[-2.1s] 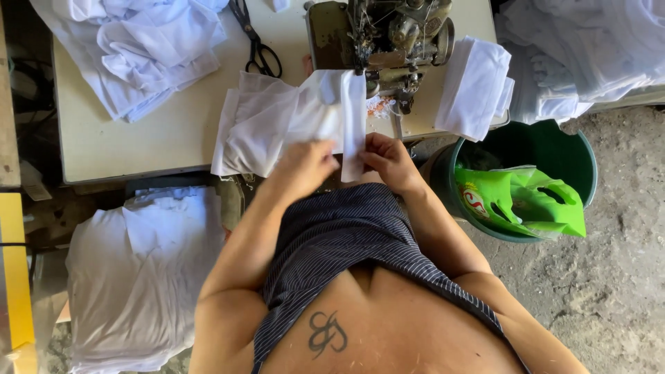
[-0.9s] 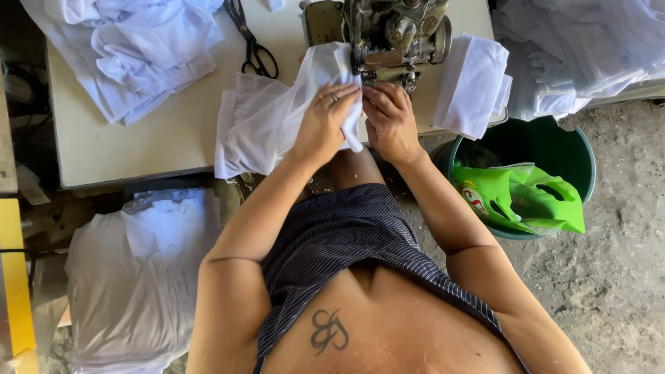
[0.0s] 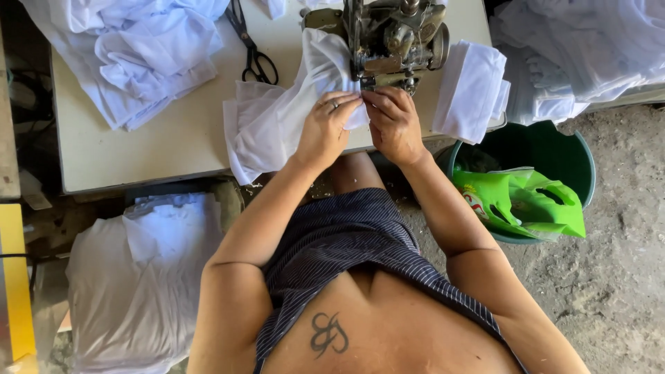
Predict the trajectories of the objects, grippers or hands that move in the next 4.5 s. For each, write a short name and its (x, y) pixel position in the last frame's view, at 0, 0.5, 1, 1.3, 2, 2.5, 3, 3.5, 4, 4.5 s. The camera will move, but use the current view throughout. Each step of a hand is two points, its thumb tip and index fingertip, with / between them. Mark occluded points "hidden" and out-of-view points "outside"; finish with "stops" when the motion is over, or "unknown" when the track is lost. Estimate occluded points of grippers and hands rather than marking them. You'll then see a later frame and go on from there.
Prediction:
white fabric piece with cuff bands: (291, 112) (291, 106) (289, 99) (279, 108) (303, 142) (342, 169) hidden hidden hidden hidden
white fabric panel: (166, 232) (166, 232) (166, 232) (166, 232) (166, 232) (166, 232) (166, 232) (157, 236) (121, 252) (324, 186)
left hand: (350, 111)/(361, 101) (355, 103)/(361, 100) (358, 94)/(356, 94) (349, 68)/(344, 61) (368, 128)/(370, 116) (343, 175)/(336, 168) (123, 87)/(62, 87) (166, 263)/(149, 263) (90, 266)/(98, 265) (282, 130)/(290, 136)
right hand: (372, 107)/(361, 104) (369, 106)/(361, 105) (388, 113)/(370, 107) (380, 129)/(372, 126) (337, 167)/(341, 145) (350, 161)/(350, 157) (338, 173)/(334, 164) (333, 178)/(329, 169) (343, 187)/(340, 178) (337, 148)/(340, 141)

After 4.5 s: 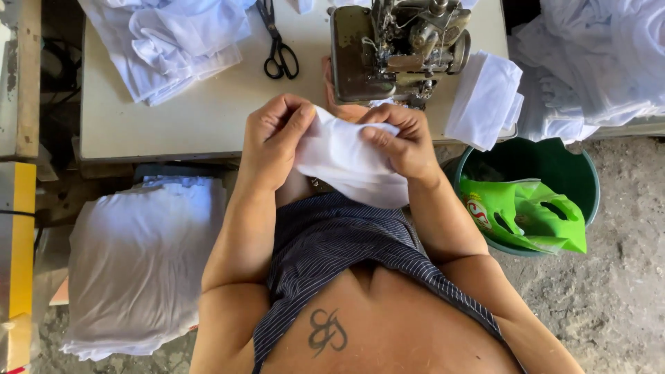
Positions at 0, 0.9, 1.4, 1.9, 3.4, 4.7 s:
white fabric panel: (348, 158) (358, 134) (334, 120) (321, 165) (316, 120) (314, 122)
left hand: (310, 107)/(315, 114) (357, 102)/(364, 98) (312, 78)/(317, 70) (288, 129)/(287, 129) (395, 102)/(387, 76) (468, 128)/(472, 124)
right hand: (358, 133)/(361, 127) (383, 132)/(384, 118) (347, 184)/(349, 184) (348, 150)/(350, 149) (384, 150)/(385, 144) (474, 130)/(476, 128)

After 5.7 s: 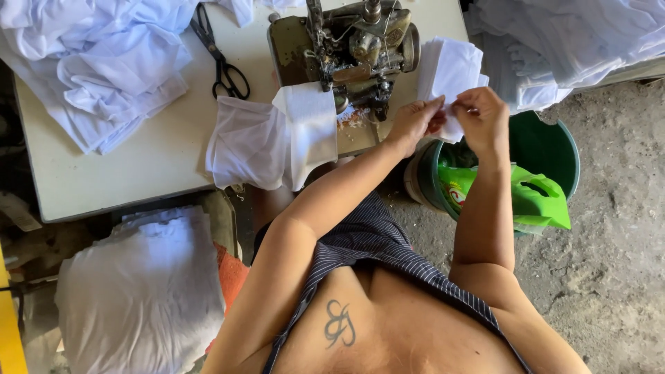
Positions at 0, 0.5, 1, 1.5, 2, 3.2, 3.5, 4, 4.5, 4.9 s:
white fabric strip: (455, 78) (456, 77) (452, 70) (454, 72) (462, 87) (331, 132) (341, 133) (332, 128) stops
left hand: (444, 98)/(443, 111) (439, 120)/(436, 111) (442, 119)/(435, 110) (438, 121)/(439, 116) (440, 128)/(430, 128) (319, 111)/(318, 114) (308, 108)/(314, 108) (322, 99)/(300, 100) (324, 89)/(317, 86) (329, 82)/(329, 78)
right hand: (455, 107)/(457, 98) (437, 122)/(443, 120) (438, 121)/(441, 116) (450, 113)/(450, 111) (501, 82)/(501, 79) (367, 139)/(375, 140) (381, 150)/(378, 142) (351, 172)/(354, 173) (353, 169)/(352, 169) (349, 174)/(349, 172)

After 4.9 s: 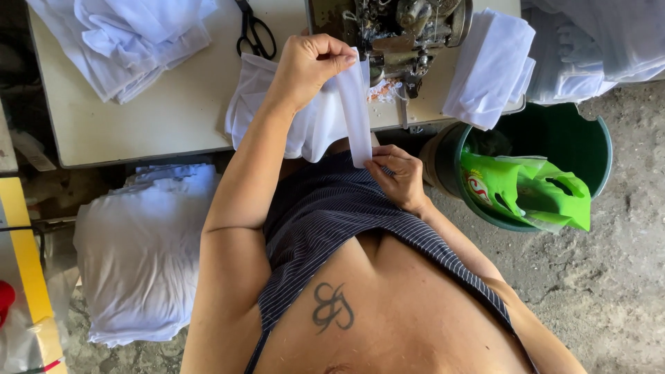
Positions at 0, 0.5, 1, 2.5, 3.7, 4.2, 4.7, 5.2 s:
white fabric panel: (301, 116) (301, 116) (301, 116) (286, 90) (286, 74) (289, 68) (286, 60) (272, 67)
white fabric strip: (355, 109) (355, 109) (360, 113) (358, 116) (350, 62) (347, 43) (342, 19) (326, 3)
left hand: (356, 59)/(356, 55) (360, 59)/(361, 54) (360, 54)/(354, 44) (360, 97)/(375, 83) (352, 86)/(367, 76) (359, 87)/(367, 79) (367, 74)/(365, 73) (354, 57)/(358, 48)
right hand: (366, 162)/(366, 160) (362, 162)/(364, 161) (366, 161)/(374, 169) (357, 160)/(363, 156) (378, 92)/(369, 86) (377, 90)/(372, 89) (381, 84)/(366, 82) (371, 107)/(368, 101)

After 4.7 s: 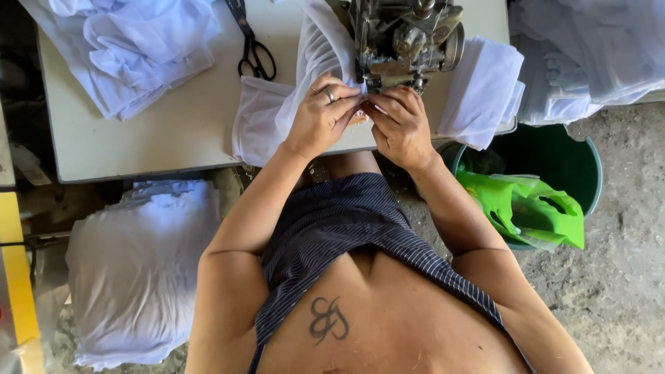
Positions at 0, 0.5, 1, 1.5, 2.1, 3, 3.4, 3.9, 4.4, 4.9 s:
white fabric panel: (291, 99) (281, 102) (270, 118) (282, 129) (283, 144) (283, 170) (288, 143) (284, 137) (289, 134) (284, 137)
white fabric strip: (341, 50) (326, 35) hidden hidden hidden hidden hidden hidden hidden hidden
white fabric strip: hidden hidden hidden hidden hidden hidden hidden (485, 89) (485, 89) (566, 70)
left hand: (363, 100)/(362, 99) (352, 85)/(355, 76) (334, 91)/(330, 91) (375, 145)/(383, 137) (248, 117)/(252, 120) (204, 131)/(188, 134) (339, 82)/(340, 80) (369, 124)/(358, 95) (377, 110)/(372, 87) (361, 125)/(360, 108)
right hand: (377, 110)/(363, 107) (367, 131)/(364, 126) (357, 148)/(354, 140) (334, 156)/(333, 152) (312, 199)/(308, 197) (329, 165)/(323, 162) (345, 147)/(339, 138) (346, 172)/(339, 173) (473, 125)/(472, 113) (606, 94)/(598, 95)

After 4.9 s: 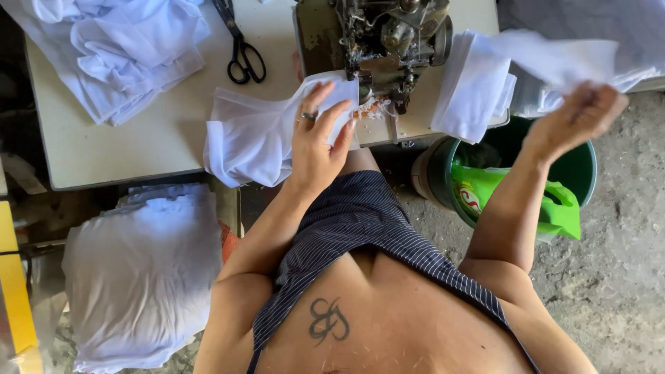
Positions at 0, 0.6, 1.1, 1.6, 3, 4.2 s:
white fabric strip: (556, 58) (357, 157) (331, 114) (345, 120) (344, 127) (346, 140)
left hand: (352, 120)/(350, 103) (377, 150)/(373, 138) (315, 89)/(311, 89) (308, 87)/(303, 87) (330, 70)/(330, 66) (373, 116)/(356, 78)
right hand: (597, 81)/(589, 82) (376, 112)/(380, 91) (372, 151)/(367, 144) (397, 147)/(393, 147) (369, 181)/(369, 181) (352, 184)/(355, 183)

